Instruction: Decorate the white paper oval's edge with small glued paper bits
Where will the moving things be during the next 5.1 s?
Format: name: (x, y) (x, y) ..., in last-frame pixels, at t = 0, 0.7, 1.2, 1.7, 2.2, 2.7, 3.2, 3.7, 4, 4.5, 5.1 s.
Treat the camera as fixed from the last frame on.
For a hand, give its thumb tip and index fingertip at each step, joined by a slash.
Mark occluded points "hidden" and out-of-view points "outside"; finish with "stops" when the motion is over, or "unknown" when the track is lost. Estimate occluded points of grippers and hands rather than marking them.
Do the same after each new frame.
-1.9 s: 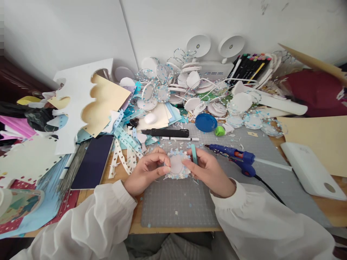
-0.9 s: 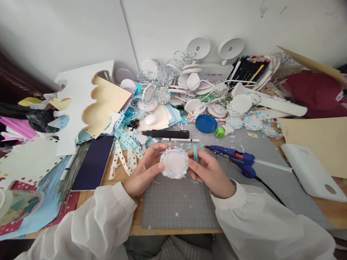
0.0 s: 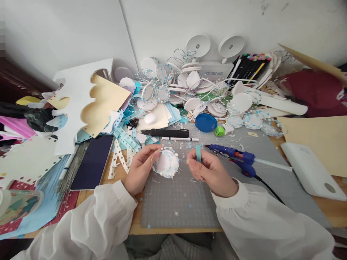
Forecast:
white paper oval with blue decorated edge: (166, 163) (169, 171) (175, 186) (179, 192) stops
teal tweezers: (198, 153) (204, 160) (201, 152) (193, 162) (208, 152) (191, 158) (183, 153) (175, 151) (180, 149) (182, 149) (181, 147)
left hand: (160, 151)/(162, 148) (164, 156)/(169, 155) (173, 172)/(184, 173) (168, 162)/(170, 160) (161, 156)/(164, 170) (148, 147)/(151, 160) (141, 146)/(141, 165) (143, 148)/(142, 166) (145, 148)/(142, 166) (144, 148)/(145, 162) (145, 149)/(148, 160)
right hand: (188, 159)/(190, 164) (212, 142)/(197, 159) (204, 150)/(189, 149) (196, 159)/(185, 162) (196, 151)/(195, 148) (181, 159)/(183, 158) (172, 153)/(174, 153) (168, 151)/(169, 152) (170, 149)/(171, 150) (172, 148)/(174, 150) (173, 146)/(177, 149)

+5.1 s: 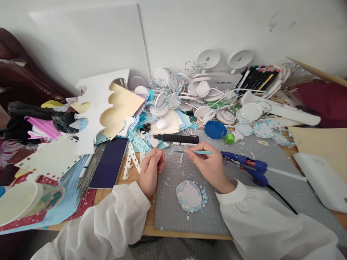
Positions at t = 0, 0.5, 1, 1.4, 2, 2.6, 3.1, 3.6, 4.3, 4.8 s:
teal tweezers: (194, 152) (200, 155) (198, 156) (198, 156) (199, 156) (206, 160) (203, 157) (204, 157) (179, 173) (166, 188)
left hand: (161, 152)/(163, 162) (176, 160)/(177, 158) (179, 163)/(179, 162) (178, 163)/(177, 163) (178, 161)/(176, 163) (178, 158)/(177, 162) (178, 159)/(176, 163) (178, 159)/(176, 162) (180, 162)/(177, 180) (178, 163)/(174, 179)
right hand: (186, 151)/(190, 154) (196, 152)/(201, 156) (195, 153)/(200, 158) (196, 152)/(200, 157) (195, 153)/(200, 158) (197, 159)/(202, 158) (197, 155)/(201, 157) (197, 155)/(202, 158) (183, 180)/(179, 190) (268, 197)/(262, 200)

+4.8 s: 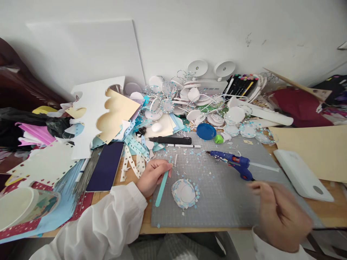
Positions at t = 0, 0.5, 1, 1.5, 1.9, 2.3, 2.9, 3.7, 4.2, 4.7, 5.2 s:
teal tweezers: (162, 186) (164, 187) (166, 187) (168, 187) (168, 187) (169, 187) (168, 188) (169, 190) (172, 189) (215, 150) (206, 159)
blue hot glue gun: (234, 160) (236, 153) (210, 150) (207, 153) (207, 153) (207, 153) (222, 146) (239, 156) stops
tiny paper bit: hidden hidden (176, 162) (180, 162) (180, 162) (180, 162) (178, 163) hidden hidden (196, 164) (196, 177)
left hand: (173, 163)/(170, 178) (176, 165)/(171, 180) (177, 168)/(171, 183) (180, 171)/(173, 184) (180, 171)/(173, 185) (181, 171)/(173, 184) (179, 170)/(173, 184) (177, 166)/(177, 180) (174, 162)/(161, 178) (188, 185)/(187, 183) (186, 179)/(188, 183)
right hand: (251, 188)/(246, 191) (228, 162)/(236, 160) (205, 158)/(213, 160) (205, 161)/(212, 163) (205, 161)/(212, 164) (206, 161)/(212, 164) (212, 155)/(221, 155) (222, 195)/(212, 187) (175, 177)/(170, 177) (211, 154)/(210, 152) (204, 161)/(202, 163)

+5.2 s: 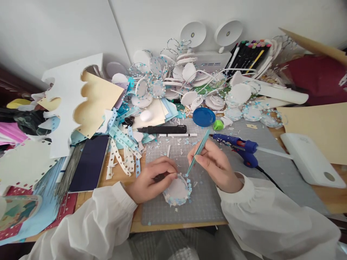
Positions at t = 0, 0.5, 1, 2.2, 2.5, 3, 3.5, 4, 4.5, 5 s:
white paper oval with blue decorated edge: (177, 189) (178, 187) (178, 187) (178, 187) (177, 187) (176, 187) (174, 191) (159, 174) (142, 153) (156, 177)
teal tweezers: (198, 152) (198, 151) (197, 152) (193, 152) (190, 154) (190, 154) (194, 148) (195, 150) (194, 193) (205, 148)
left hand: (176, 175)/(179, 180) (175, 173)/(178, 176) (175, 174)/(179, 178) (176, 174)/(178, 177) (175, 173)/(178, 176) (174, 173)/(178, 177) (171, 173)/(173, 181) (151, 149)/(152, 159) (135, 141)/(136, 143) (151, 150)/(152, 161)
right hand: (197, 155)/(194, 157) (196, 154)/(193, 157) (194, 156)/(192, 158) (192, 153)/(190, 156) (190, 155)/(188, 157) (188, 155)/(188, 158) (194, 147)/(194, 150) (187, 157)/(192, 153) (195, 216)/(196, 200) (190, 153)/(197, 154)

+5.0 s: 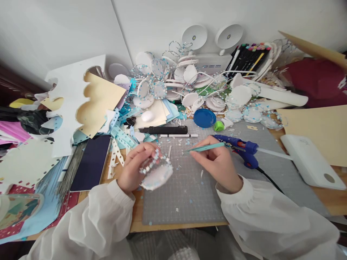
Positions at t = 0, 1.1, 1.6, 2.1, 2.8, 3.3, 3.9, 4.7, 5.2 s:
white paper oval with blue decorated edge: (157, 176) (170, 194) (170, 193) (165, 204) (168, 200) stops
teal tweezers: (205, 148) (190, 164) (202, 154) (204, 145) (191, 158) (183, 150) (176, 144) (174, 146) (187, 162)
left hand: (152, 150)/(154, 160) (179, 180)/(186, 173) (175, 183)/(180, 186) (176, 194)/(178, 202) (170, 165)/(172, 157) (159, 154)/(160, 151) (155, 150)/(157, 148) (155, 152)/(156, 150) (168, 162)/(171, 157)
right hand: (191, 153)/(198, 154) (182, 169)/(189, 167) (186, 154)/(194, 155) (193, 143)/(198, 145) (183, 164)/(183, 159) (189, 151)/(191, 151) (191, 155)/(189, 149) (213, 136)/(211, 150) (184, 166)/(178, 161)

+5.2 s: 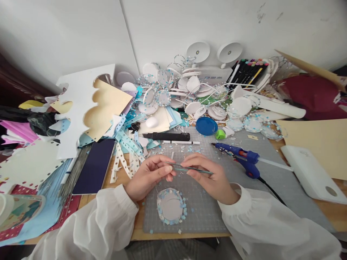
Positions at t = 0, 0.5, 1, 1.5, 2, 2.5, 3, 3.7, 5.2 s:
teal tweezers: (191, 169) (196, 159) (194, 163) (212, 153) (203, 159) (197, 171) (198, 172) (194, 172) (197, 163)
left hand: (172, 167)/(175, 163) (176, 169)/(177, 170) (177, 172)/(171, 173) (172, 187)/(168, 194) (175, 180)/(173, 187) (163, 160)/(169, 166) (166, 164)/(171, 169) (164, 162)/(170, 167) (173, 171)/(173, 175)
right hand: (188, 173)/(182, 167) (193, 163)/(187, 159) (193, 165)/(189, 162) (202, 152)/(203, 153) (195, 160)/(199, 161) (189, 172)/(192, 175) (190, 173)/(192, 176) (185, 174)/(186, 176) (194, 160)/(198, 162)

